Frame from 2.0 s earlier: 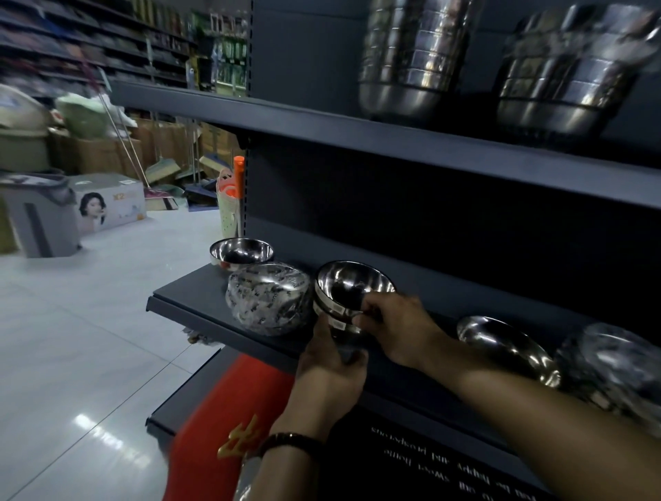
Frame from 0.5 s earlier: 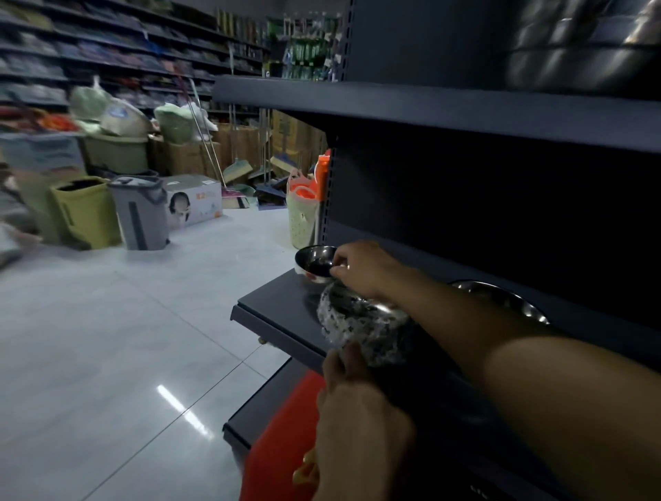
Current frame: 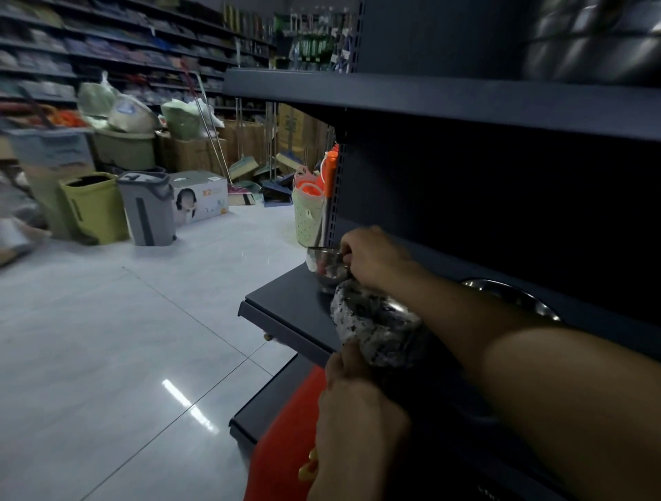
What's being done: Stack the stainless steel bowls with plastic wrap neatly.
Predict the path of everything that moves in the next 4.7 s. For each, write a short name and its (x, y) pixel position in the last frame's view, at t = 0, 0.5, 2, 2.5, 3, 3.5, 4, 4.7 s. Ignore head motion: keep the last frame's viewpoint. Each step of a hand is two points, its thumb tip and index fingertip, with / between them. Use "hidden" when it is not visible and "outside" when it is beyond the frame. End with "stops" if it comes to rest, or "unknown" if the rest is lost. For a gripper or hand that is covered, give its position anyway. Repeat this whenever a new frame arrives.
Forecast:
single steel bowl: (329, 265) (372, 237) (392, 298) stops
small bowl stack in printed plastic wrap: (379, 324) (379, 324) (379, 324) (379, 324) (379, 324) (373, 337) (380, 333) (379, 334)
short stack of labeled steel bowls: (511, 302) (511, 302) (535, 342) (541, 341) (540, 338) (532, 339) (543, 376) (538, 392)
right hand: (347, 257)/(343, 256) (404, 250)/(404, 253) (523, 351)/(529, 360) (534, 357)/(556, 372) (526, 355)/(547, 373) (528, 371)/(541, 370) (566, 421)/(581, 417) (518, 342)/(516, 337)

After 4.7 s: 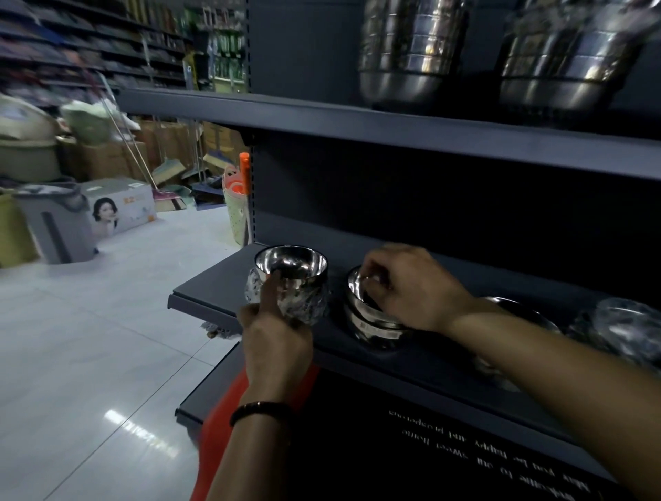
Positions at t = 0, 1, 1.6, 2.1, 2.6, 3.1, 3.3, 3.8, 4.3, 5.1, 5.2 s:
single steel bowl: (291, 267) (298, 272) (307, 276) stops
small bowl stack in printed plastic wrap: (288, 299) (298, 308) (300, 310) (300, 316) stops
short stack of labeled steel bowls: (378, 310) (378, 321) (382, 306) (382, 312) (393, 316) (384, 313) (381, 311) (377, 308) (366, 305) stops
short stack of steel bowls: (514, 339) (514, 339) (514, 339) (514, 339) (531, 353) (523, 347) (514, 344) (484, 352) (511, 353) (498, 350) (491, 348)
steel bowl stack topped with loose plastic: (622, 333) (622, 333) (622, 333) (622, 333) (622, 333) (622, 333) (622, 333) (622, 333) (611, 353) (591, 361) (587, 363)
left hand: (293, 322)/(277, 271) (287, 335)/(295, 316) (318, 352)/(311, 323) (340, 359)/(318, 314) (473, 377)/(477, 361) (471, 381)/(471, 359) (450, 381)/(452, 366) (451, 385)/(441, 353) (528, 385)/(536, 371) (576, 404)/(581, 370) (555, 406)/(559, 369)
right hand: (368, 281)/(368, 278) (309, 291)/(305, 281) (395, 327)/(391, 323) (397, 334)/(383, 311) (568, 391)/(557, 334) (540, 389)/(529, 359) (521, 382)/(512, 355) (509, 395)/(505, 377) outside outside (660, 416)/outside

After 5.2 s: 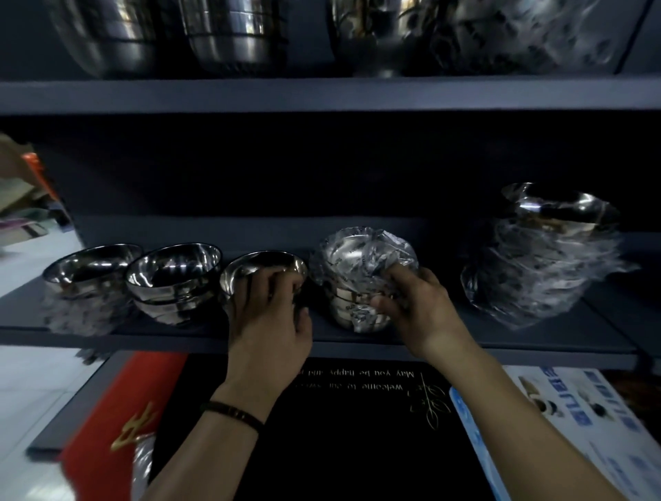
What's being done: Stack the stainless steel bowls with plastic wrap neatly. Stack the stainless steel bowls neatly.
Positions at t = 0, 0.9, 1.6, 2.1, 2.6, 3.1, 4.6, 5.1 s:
steel bowl stack topped with loose plastic: (365, 277) (342, 277) stops
tall stack of plastic-wrapped bowls: (546, 255) (546, 255) (543, 253) (546, 254) (493, 267) (463, 273) (458, 255) (458, 255)
wide bowl stack in printed plastic wrap: (522, 34) (522, 34) (522, 34) (522, 34) (522, 34) (522, 34) (522, 34) (517, 9)
left hand: (302, 316)/(298, 286) (324, 325)/(323, 282) (519, 307)/(486, 289) (486, 309)/(499, 315) (436, 323)/(442, 328) (423, 355)/(392, 322) (521, 26)/outside outside
right hand: (375, 299)/(379, 280) (422, 296)/(428, 251) (560, 300)/(576, 279) (554, 297)/(570, 280) (509, 312)/(516, 296) (480, 320)/(488, 293) (647, 13)/outside outside

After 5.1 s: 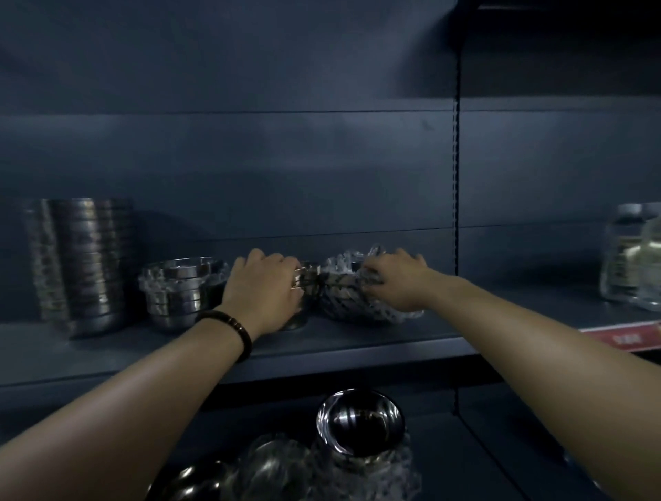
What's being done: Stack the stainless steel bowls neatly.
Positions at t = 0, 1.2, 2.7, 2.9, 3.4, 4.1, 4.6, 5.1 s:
wide bowl stack in printed plastic wrap: (364, 287) (393, 301) (390, 301) (390, 301) (366, 306) stops
stack of polished steel bowls: (289, 292) (290, 294) (303, 305) (303, 305) (293, 305) stops
steel bowl stack with plastic fringe: (184, 293) (184, 293) (184, 293) (184, 293) (189, 292) (184, 296) (201, 310) (210, 312)
left hand: (303, 284)/(297, 266) (300, 296)/(290, 266) (315, 306)/(315, 281) (320, 303)/(317, 278) (172, 290)/(168, 262) (175, 290)/(173, 284) (191, 295)/(190, 284) (212, 294)/(212, 278)
right hand: (366, 285)/(369, 283) (406, 294)/(390, 281) (392, 300)/(388, 298) (391, 303)/(388, 301) (283, 308)/(281, 282) (272, 324)/(277, 302) (282, 320)/(277, 305) (282, 316)/(276, 304)

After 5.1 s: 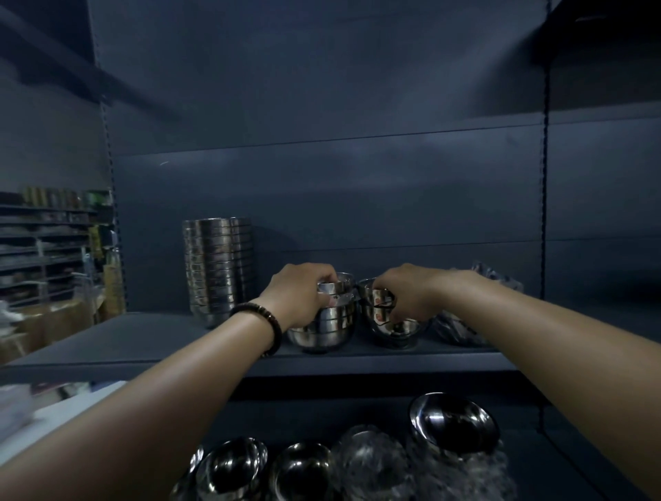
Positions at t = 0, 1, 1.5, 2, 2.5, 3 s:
tall stack of steel bowls: (220, 271) (220, 271) (216, 270) (219, 272) (222, 279) (231, 280)
left hand: (336, 299)/(335, 285) (194, 293)/(191, 295) (189, 280)/(203, 289) (190, 283)/(200, 288) (210, 289)/(201, 295) (228, 299)/(201, 289)
right hand: (391, 320)/(386, 309) (219, 270)/(217, 267) (217, 305)/(258, 285) (211, 312)/(251, 287) (212, 331)/(254, 307) (232, 333)/(267, 311)

